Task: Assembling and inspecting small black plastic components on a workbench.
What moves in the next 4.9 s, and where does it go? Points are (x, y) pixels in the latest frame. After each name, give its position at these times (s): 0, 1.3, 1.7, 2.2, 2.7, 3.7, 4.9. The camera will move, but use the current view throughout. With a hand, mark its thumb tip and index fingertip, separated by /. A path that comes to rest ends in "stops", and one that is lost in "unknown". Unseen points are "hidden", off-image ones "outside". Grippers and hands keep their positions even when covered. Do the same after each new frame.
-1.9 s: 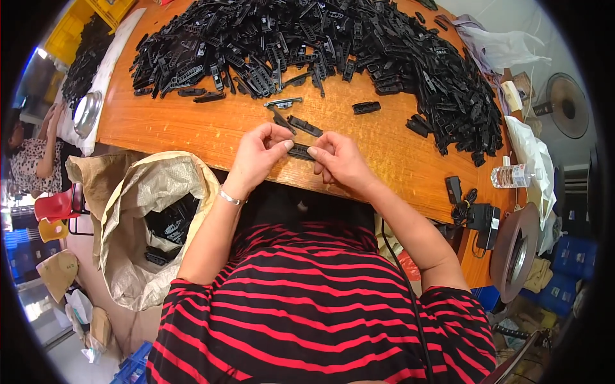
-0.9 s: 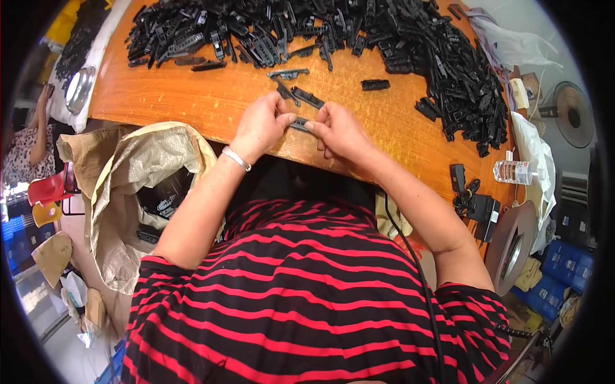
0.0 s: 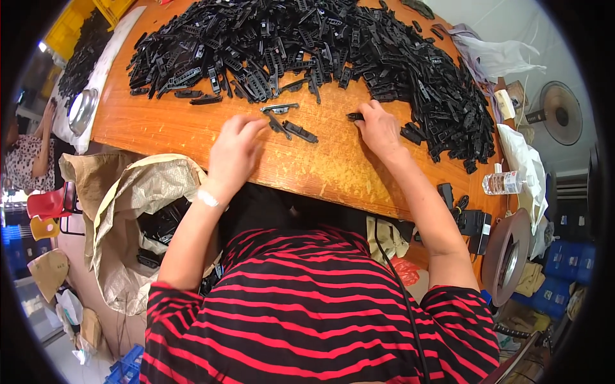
black slotted plastic clip lever: (278, 126) (299, 125) (295, 152) (294, 157) (295, 160) hidden hidden
black plastic clip base: (357, 116) (299, 159) (294, 158) (295, 161) (296, 164) hidden hidden
black slotted plastic clip lever: (301, 132) (301, 132) (301, 132) (301, 132) (301, 132) (301, 132) (284, 131)
black plastic clip base: (410, 135) (410, 135) (410, 135) (410, 135) (410, 135) (400, 122) (308, 145)
left hand: (258, 140)/(262, 125) (296, 129)/(289, 122) (291, 137)/(286, 138) (291, 150)/(282, 148) (288, 151)/(278, 146) (175, 191)/(173, 187) (278, 135)/(278, 130)
right hand: (359, 120)/(360, 110) (304, 142)/(307, 130) (307, 153)/(307, 156) (304, 156)/(311, 159) (305, 160)/(311, 161) (403, 131)/(409, 118) (315, 137)/(318, 137)

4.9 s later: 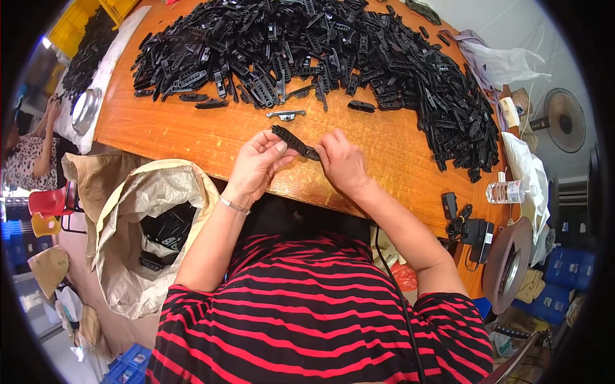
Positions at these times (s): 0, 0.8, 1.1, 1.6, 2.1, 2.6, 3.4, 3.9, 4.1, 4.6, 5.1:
black slotted plastic clip lever: (289, 139) (315, 148) (308, 150) (306, 153) (307, 153) (311, 150) (311, 154) (310, 161) (311, 155) (271, 183) hidden
black plastic clip base: (312, 154) (315, 155) (309, 155) (306, 159) (307, 158) (310, 157) (310, 159) (309, 164) (310, 159) (271, 188) hidden
left hand: (282, 142)/(282, 137) (306, 137)/(303, 137) (299, 141)/(296, 141) (294, 145)/(289, 146) (297, 143)/(294, 143) (301, 141)/(295, 140) (302, 147)/(292, 146) (300, 153)/(290, 152) (301, 147)/(293, 145) (261, 178)/(261, 178) (194, 184)/(190, 182)
right hand: (319, 145)/(323, 145) (326, 147)/(329, 151) (319, 149)/(325, 153) (315, 153)/(325, 154) (318, 151)/(324, 154) (325, 145)/(329, 147) (322, 153)/(329, 155) (321, 159)/(330, 157) (323, 156)/(332, 154) (318, 167)/(320, 167) (357, 109)/(358, 102)

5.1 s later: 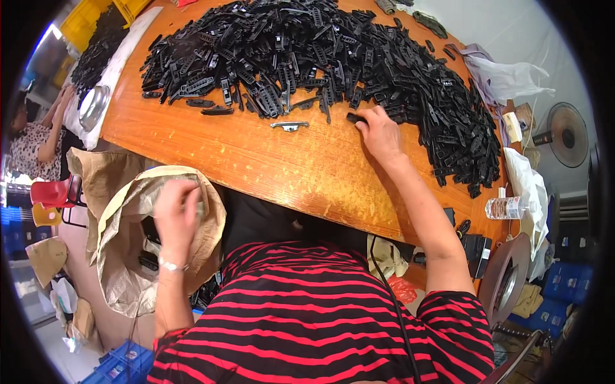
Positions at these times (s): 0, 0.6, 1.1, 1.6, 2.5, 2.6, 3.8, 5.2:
black plastic clip base: (357, 118) (306, 154) (309, 155) (310, 156) (255, 183) (237, 193) hidden hidden
shiny black plastic clip lever: (289, 125) (292, 132) (308, 149) (310, 150) (255, 179) (236, 189) hidden hidden
black slotted plastic clip lever: hidden hidden hidden hidden hidden hidden (270, 130) (312, 154)
left hand: (196, 189)/(192, 188) (290, 135)/(286, 127) (306, 132)/(302, 128) (303, 140)/(298, 142) (246, 176)/(239, 176) (224, 187)/(217, 186) (268, 134)/(265, 127) (301, 149)/(291, 148)
right hand: (359, 121)/(360, 115) (303, 163)/(308, 146) (316, 143)/(315, 141) (319, 147)/(324, 151) (331, 157)/(341, 154) (342, 152)/(351, 150) (316, 157)/(320, 149) (319, 150)/(331, 152)

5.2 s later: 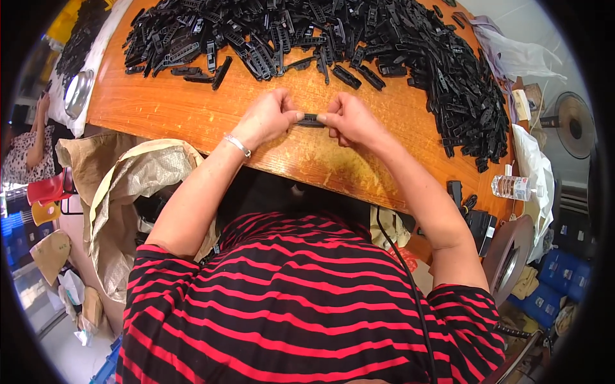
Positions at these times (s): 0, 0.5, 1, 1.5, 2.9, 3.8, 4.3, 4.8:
black plastic clip base: (310, 123) (232, 158) hidden hidden hidden hidden hidden hidden
black slotted plastic clip lever: (310, 118) (232, 154) hidden hidden hidden hidden hidden hidden
black plastic clip base: (347, 77) (347, 77) (335, 84) (313, 110) (313, 115) hidden hidden hidden
black slotted plastic clip lever: (300, 63) (300, 63) (300, 63) (304, 68) (314, 111) hidden hidden hidden
black plastic clip base: (392, 70) (392, 70) (392, 70) (392, 70) (392, 70) (396, 84) (372, 93) (315, 127)
left hand: (298, 113)/(287, 113) (215, 155)/(200, 159) (265, 92)/(261, 80) (304, 77)/(293, 62) (308, 100)/(299, 102) (148, 202)/(141, 198) (239, 87)/(240, 78) (254, 86)/(249, 78)
right hand: (318, 114)/(331, 116) (326, 118)/(335, 121) (338, 95)/(343, 90) (314, 120)/(317, 109) (323, 110)/(330, 115) (392, 88)/(398, 78) (366, 98)/(375, 90) (318, 131)/(327, 122)

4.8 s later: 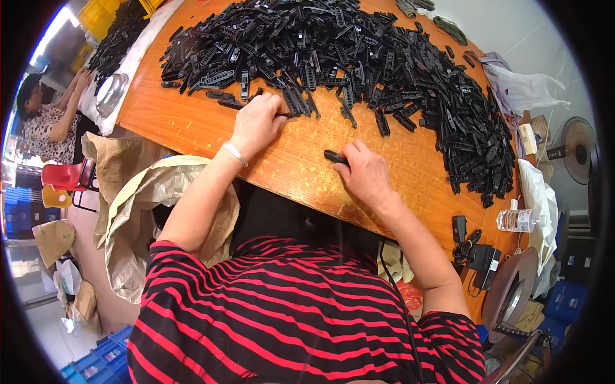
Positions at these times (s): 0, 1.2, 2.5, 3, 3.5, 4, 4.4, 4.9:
black slotted plastic clip lever: (283, 113) (334, 160) hidden hidden hidden hidden hidden hidden
black plastic clip base: (382, 123) (382, 123) (375, 130) (325, 151) (332, 155) stops
black slotted plastic clip lever: hidden (291, 102) (291, 102) (290, 112) (315, 129) (327, 139) (331, 144) (330, 148)
left hand: (280, 118)/(277, 110) (328, 151)/(323, 150) (255, 141)/(255, 133) (284, 113)/(288, 104) (325, 112)/(307, 105) (333, 120)/(320, 118) (333, 124)/(323, 128) (324, 136)/(319, 136)
right hand: (336, 165)/(345, 157) (343, 163)/(348, 166) (373, 135)/(382, 131) (327, 158)/(332, 152) (318, 153)/(328, 134) (342, 142)/(343, 143) (345, 143)/(344, 144) (341, 150)/(342, 154)

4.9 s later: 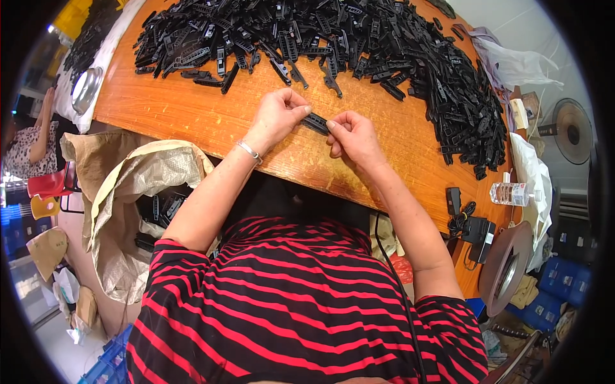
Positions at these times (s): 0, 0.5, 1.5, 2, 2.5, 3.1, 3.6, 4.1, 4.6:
black plastic clip base: (392, 90) (392, 90) (379, 93) (306, 124) (308, 124) (308, 125) (308, 128) (310, 124) hidden
black slotted plastic clip lever: hidden hidden (281, 67) (286, 80) (312, 103) (309, 120) (309, 123) (310, 121) hidden
left hand: (309, 108)/(304, 109) (308, 115)/(299, 113) (196, 159)/(192, 150) (278, 77)/(281, 69) (309, 104)/(302, 98) (304, 111)/(297, 111) (301, 113)/(292, 112) (301, 112)/(290, 110) (150, 198)/(145, 192)
right hand: (328, 122)/(329, 125) (325, 125)/(332, 128) (382, 98)/(390, 93) (312, 132)/(318, 124) (316, 100)/(319, 98) (317, 118)/(325, 123) (313, 120)/(324, 125) (312, 119)/(327, 121) (407, 109)/(412, 110)

